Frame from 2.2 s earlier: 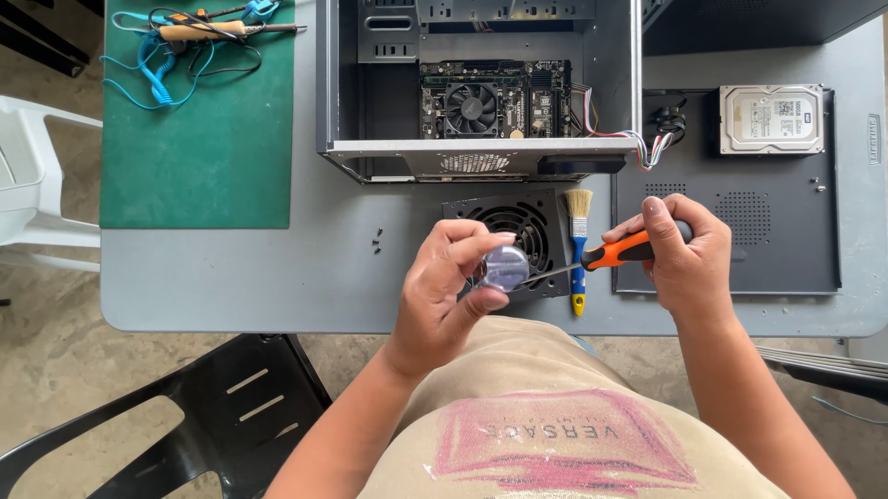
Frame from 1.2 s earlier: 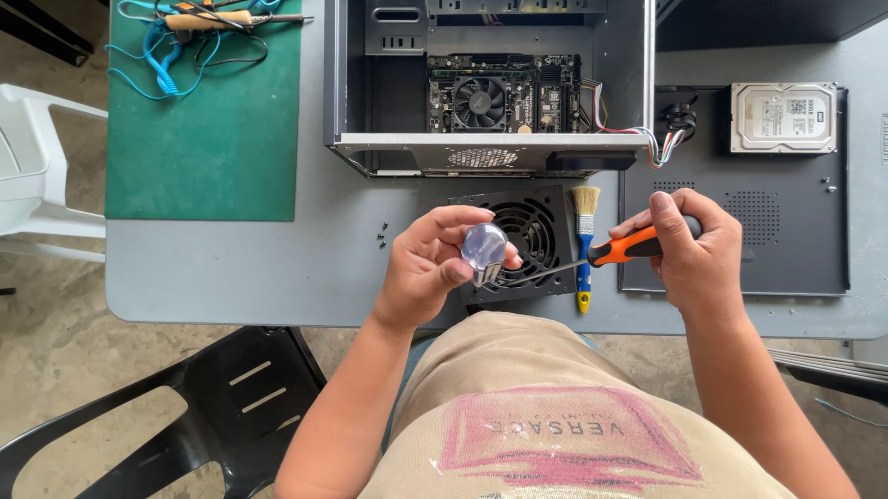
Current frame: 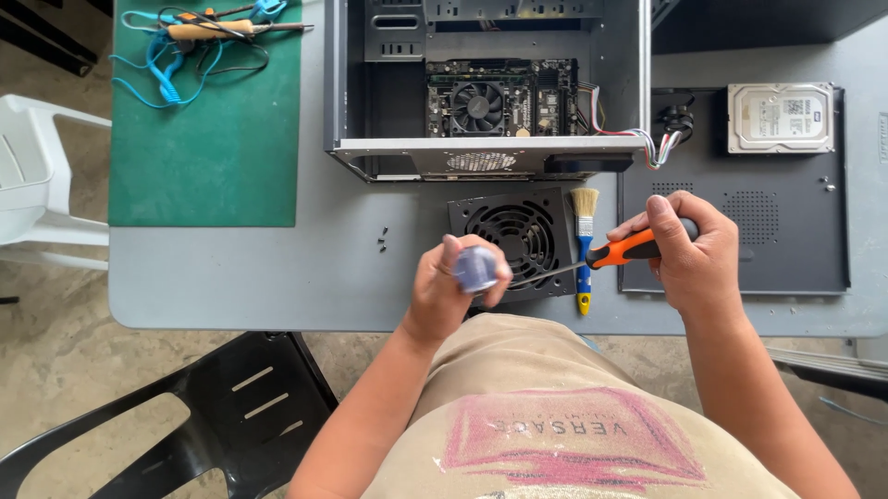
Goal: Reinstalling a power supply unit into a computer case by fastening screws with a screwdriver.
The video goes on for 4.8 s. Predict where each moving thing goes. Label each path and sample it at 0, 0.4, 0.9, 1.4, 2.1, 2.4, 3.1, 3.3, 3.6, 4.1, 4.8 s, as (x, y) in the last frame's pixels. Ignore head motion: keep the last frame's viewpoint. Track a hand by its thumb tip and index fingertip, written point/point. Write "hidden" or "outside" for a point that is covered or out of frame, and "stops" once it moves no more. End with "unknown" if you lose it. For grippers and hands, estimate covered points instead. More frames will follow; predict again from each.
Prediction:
orange and black screwdriver: (610, 255) (612, 252) (613, 251) (616, 252) (750, 253) (578, 233) (519, 195) (517, 195) (522, 215) (538, 245) (564, 247)
clear-handled screwdriver: (475, 273) (456, 268) (505, 294) (534, 304) (336, 244) (431, 218) (434, 222) stops
left hand: (453, 245)/(502, 276) (417, 257)/(483, 277) (460, 269)/(468, 255) (518, 318)/(536, 279) (379, 240)/(365, 245) (455, 229)/(444, 226) (459, 238)/(446, 230) stops
right hand: (651, 195)/(639, 232) (653, 191)/(641, 230) (653, 189)/(641, 230) (655, 193)/(643, 233) (801, 268)/(823, 258) (611, 251)/(628, 215) (550, 199)/(572, 167) (539, 191)/(557, 163) (544, 220)/(563, 194) (565, 266)/(583, 239) (612, 274)/(618, 259)

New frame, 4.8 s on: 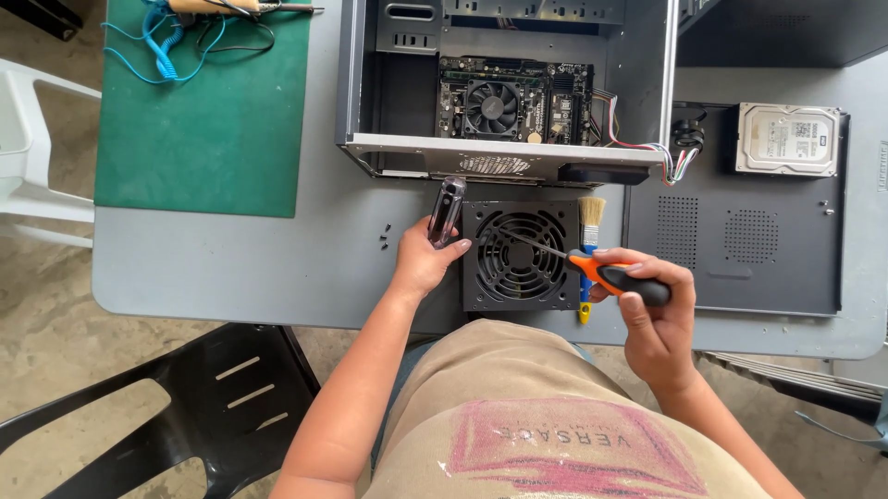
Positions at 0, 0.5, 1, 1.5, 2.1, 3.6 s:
orange and black screwdriver: (590, 265) (673, 258) (591, 244) (804, 280) (700, 277) (700, 277)
clear-handled screwdriver: (443, 226) (441, 225) (442, 226) (360, 253) (612, 318) (678, 304)
small black screw: (384, 247) (384, 247) (384, 247) (384, 247) (384, 247) (470, 291)
left hand: (466, 242)/(453, 235) (466, 243)/(452, 238) (467, 243)/(453, 238) (381, 259)/(371, 271) (523, 299)/(530, 276) (469, 300)/(463, 288)
right hand: (631, 292)/(637, 277) (715, 260)/(746, 257) (619, 257)/(640, 238) (825, 312)/(844, 303) (595, 311)/(600, 293) (772, 308)/(758, 283)

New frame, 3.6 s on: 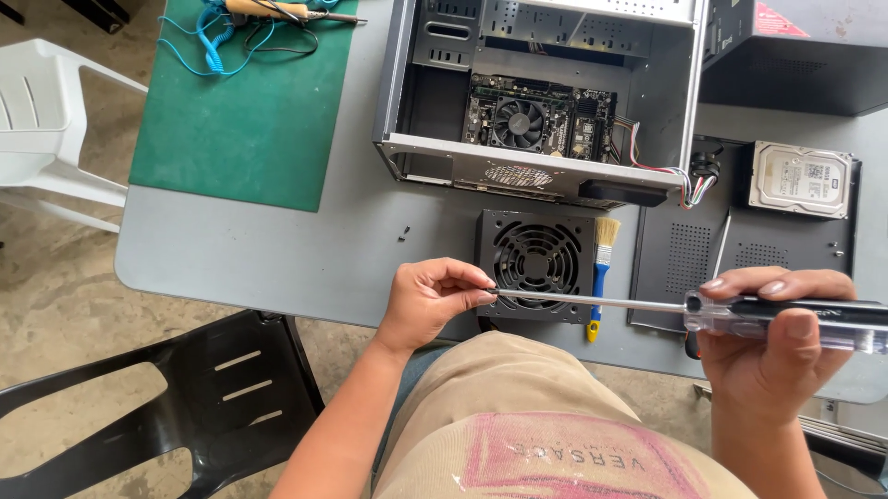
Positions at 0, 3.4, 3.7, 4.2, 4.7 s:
clear-handled screwdriver: (701, 310) (533, 195) (546, 213) (545, 223) (546, 178)
left hand: (490, 299)/(486, 286) (770, 254)/outside (534, 223)/(566, 178) (555, 231)/(543, 196) (570, 202)/(546, 151)
right hand: (795, 315)/(779, 295) (576, 196)/(539, 166) (559, 219)/(547, 190) (522, 254)/(540, 198) (508, 183)/(587, 185)

